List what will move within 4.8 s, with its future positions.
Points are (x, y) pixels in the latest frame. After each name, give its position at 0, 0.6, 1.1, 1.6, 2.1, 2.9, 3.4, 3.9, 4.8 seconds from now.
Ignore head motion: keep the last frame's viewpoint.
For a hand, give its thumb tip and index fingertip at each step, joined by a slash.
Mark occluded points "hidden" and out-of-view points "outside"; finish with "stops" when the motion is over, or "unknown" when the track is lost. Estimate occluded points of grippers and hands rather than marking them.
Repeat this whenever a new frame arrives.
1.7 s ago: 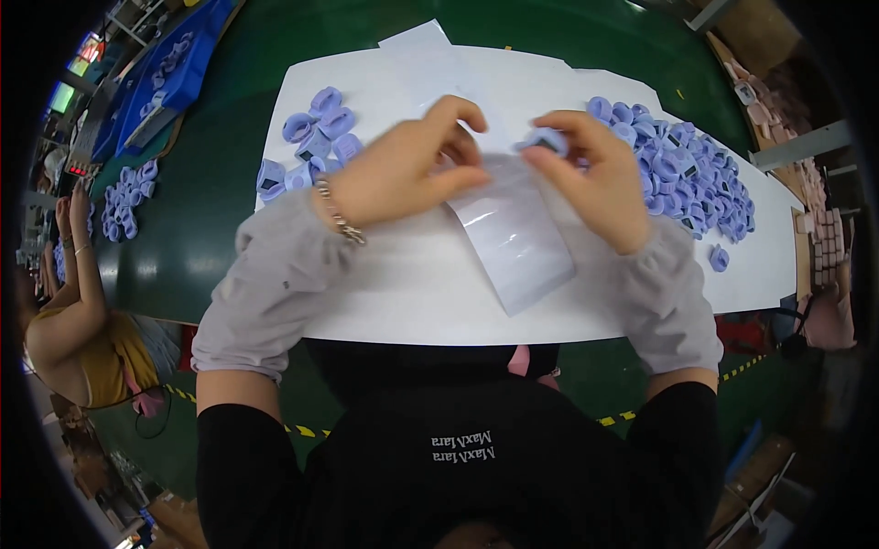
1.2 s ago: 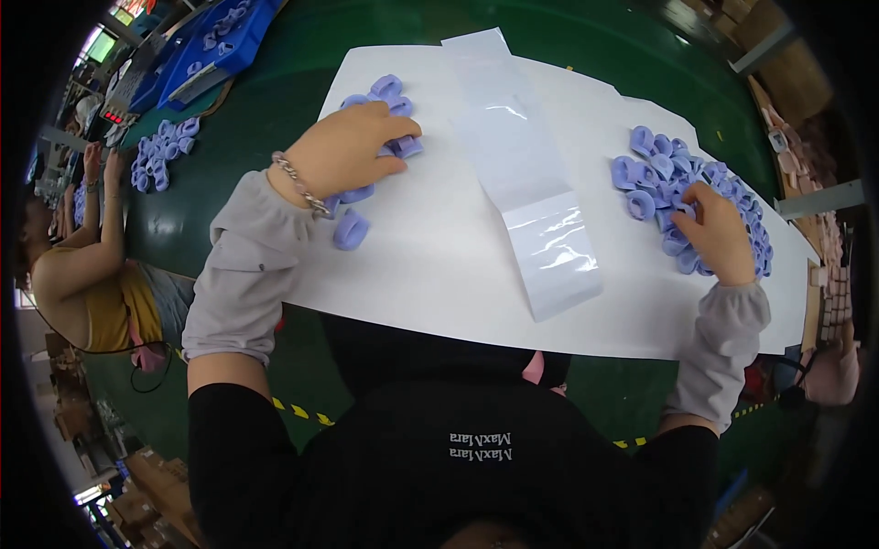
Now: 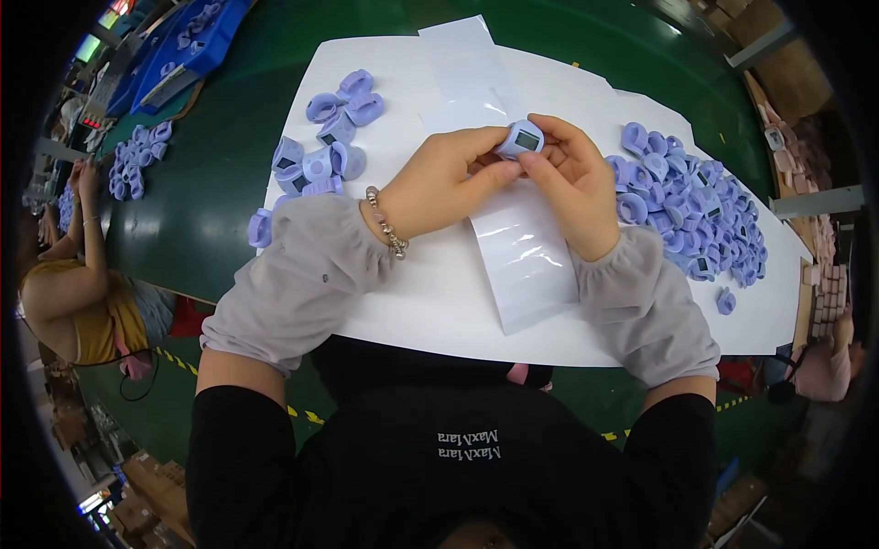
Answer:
lavender ring counter: (522, 140) (510, 121) (516, 128) (501, 120) (498, 118) (496, 110) (492, 110) (506, 122) (528, 160)
long glossy strip of protective film: (500, 189) (500, 196) (493, 194) (500, 185) (497, 185) (498, 182) (512, 157) (512, 169) (520, 208)
left hand: (512, 170)/(513, 156) (502, 144)/(515, 136) (507, 150)/(517, 143) (507, 150)/(507, 132) (506, 145)/(507, 128) (501, 142)/(502, 122) (503, 150)/(498, 122) (502, 166)/(508, 131) (520, 185)/(531, 159)
right hand: (528, 161)/(531, 116) (520, 222)/(507, 175) (510, 222)/(505, 177) (515, 205)/(511, 172) (515, 203)/(510, 172) (518, 192)/(513, 169) (538, 161)/(532, 142) (533, 181)/(535, 172) (544, 173)/(547, 164)

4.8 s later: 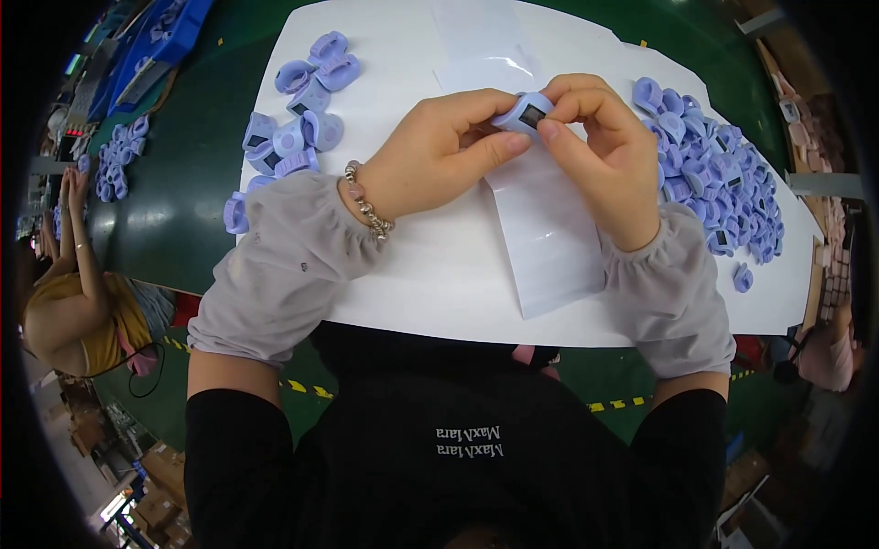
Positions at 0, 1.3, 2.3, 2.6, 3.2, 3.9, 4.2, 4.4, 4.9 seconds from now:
lavender ring counter: (527, 115) (529, 110) (528, 117) (533, 117) outside hidden hidden hidden hidden
lavender ring counter: (328, 48) (328, 48) (328, 48) (328, 48) (328, 48) (336, 46) (434, 12) (500, 77) (525, 93)
left hand: (519, 145)/(531, 116) (513, 122)/(537, 113) (512, 139)/(532, 116) (516, 138)/(535, 117) outside (340, 49)/(321, 45) (432, 28)/(413, 30) (482, 41)/(500, 91) (516, 123)/(525, 112)
right hand: (547, 131)/(550, 120) (531, 145)/(520, 84) (537, 152)/(519, 89) (538, 150)/(523, 91) (523, 161)/(503, 108) (507, 159)/(493, 120) (521, 148)/(508, 116) (522, 139)/(508, 120) (537, 122)/(525, 78)

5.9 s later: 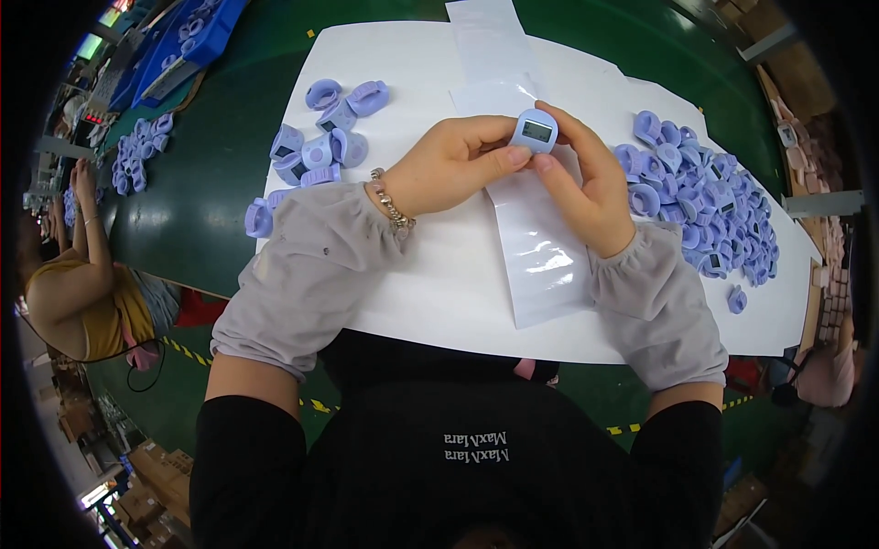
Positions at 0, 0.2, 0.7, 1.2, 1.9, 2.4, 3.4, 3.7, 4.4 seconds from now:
lavender ring counter: (536, 132) (537, 136) (538, 136) (531, 125) (500, 91) (479, 68) (481, 77) (490, 83) (493, 88)
long glossy strip of protective film: (521, 184) (521, 184) (521, 184) (521, 184) (522, 144) (524, 131) (515, 135) (511, 153) (507, 156)
left hand: (520, 155)/(537, 140) (523, 158)/(540, 145) (524, 159)/(543, 150) (523, 154)/(536, 137) (527, 146)/(508, 101) (519, 141)/(487, 78) (509, 128)/(484, 78) (515, 136)/(491, 85) (515, 142)/(491, 89)
right hand: (540, 161)/(540, 108) (543, 163)/(538, 113) (544, 163)/(538, 120) (545, 157)/(544, 109) (547, 158)/(543, 145) (548, 155)/(546, 153) (556, 146)/(551, 136) (551, 152)/(545, 138) (545, 158)/(549, 148)

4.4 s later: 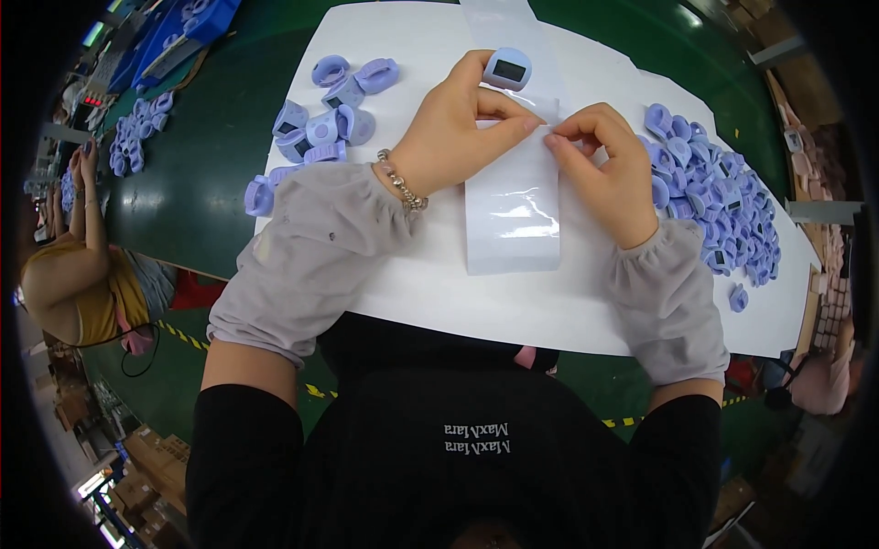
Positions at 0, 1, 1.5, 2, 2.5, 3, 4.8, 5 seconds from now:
lavender ring counter: (508, 70) (552, 126) (552, 126) (554, 130) (533, 97) hidden hidden hidden
lavender ring counter: (376, 75) (376, 75) (376, 75) (376, 75) (376, 75) (376, 75) (550, 125) (540, 105)
long glossy strip of protective film: (519, 140) (533, 173) (533, 173) (533, 173) (533, 173) (533, 173) (533, 173) (542, 157)
left hand: (529, 126)/(504, 72) (548, 153)/(554, 127) unknown
right hand: (557, 143)/(562, 134) (569, 147)/(574, 139) (569, 146)/(574, 139) (570, 149)/(578, 143) (593, 124)/(576, 118) (555, 167)/(549, 137) (548, 159)/(550, 92) (563, 176)/(558, 125)

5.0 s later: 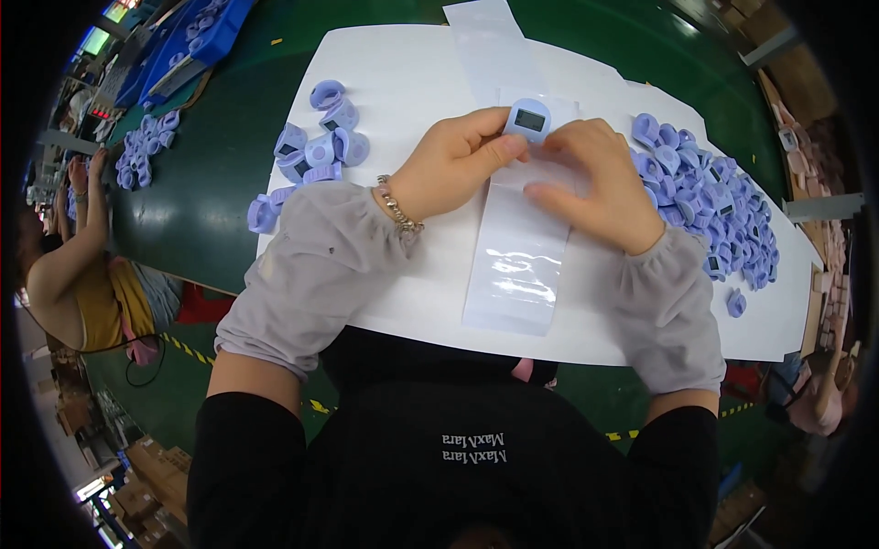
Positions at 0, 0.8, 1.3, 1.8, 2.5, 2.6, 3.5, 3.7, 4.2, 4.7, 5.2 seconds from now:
lavender ring counter: (527, 122) (505, 103) (503, 100) (532, 128) (541, 143) (539, 143) (543, 146) (544, 149) (547, 139) (539, 140) (564, 158)
long glossy strip of protective film: (527, 173) (530, 145) (526, 145) (531, 199) stops
left hand: (519, 147)/(535, 133) (519, 136)/(518, 111) (517, 133)/(515, 109) (526, 152)/(532, 138) (526, 172)/(539, 150) (525, 172)/(538, 151) (533, 174)/(544, 153) (532, 175)/(547, 150) (531, 163)/(552, 144) (528, 160)/(547, 154) (548, 178)/(565, 158)
right hand: (549, 190)/(543, 141) (551, 156)/(547, 134) (556, 154)/(546, 138) (561, 157)/(568, 146) unknown

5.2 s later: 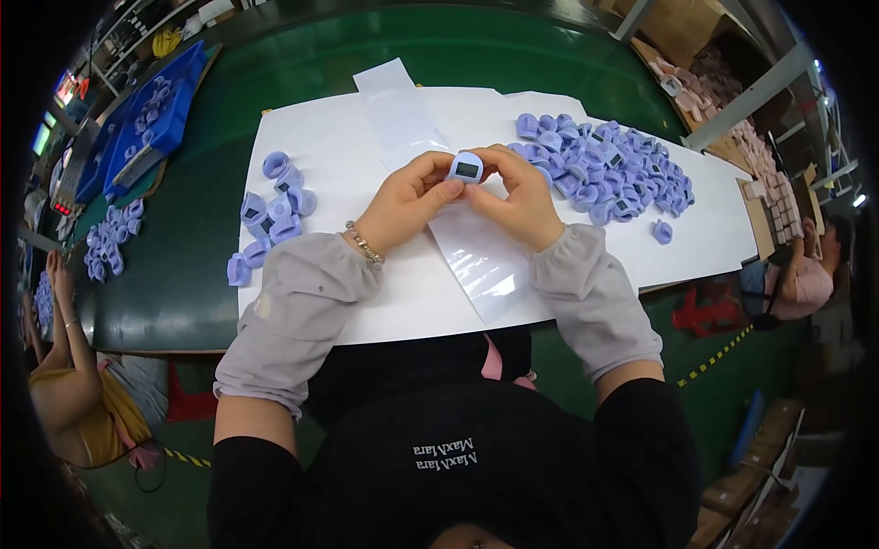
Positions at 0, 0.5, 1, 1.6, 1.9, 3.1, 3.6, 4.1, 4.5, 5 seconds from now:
lavender ring counter: (276, 165) (276, 165) (276, 165) (278, 146) (390, 123) (438, 157) (437, 163) (441, 165) stops
left hand: (454, 184)/(464, 167) (456, 189)/(467, 172) (456, 183)/(463, 167) (283, 149)/(273, 157) (373, 110)/(382, 132) (437, 179)/(436, 160) (434, 184)/(440, 174) (436, 185)/(446, 176) stops
right hand: (470, 192)/(462, 157) (470, 193)/(463, 159) (482, 185)/(478, 153) (628, 140)/(640, 118) (480, 223)/(463, 188) (454, 185)/(446, 157) stops

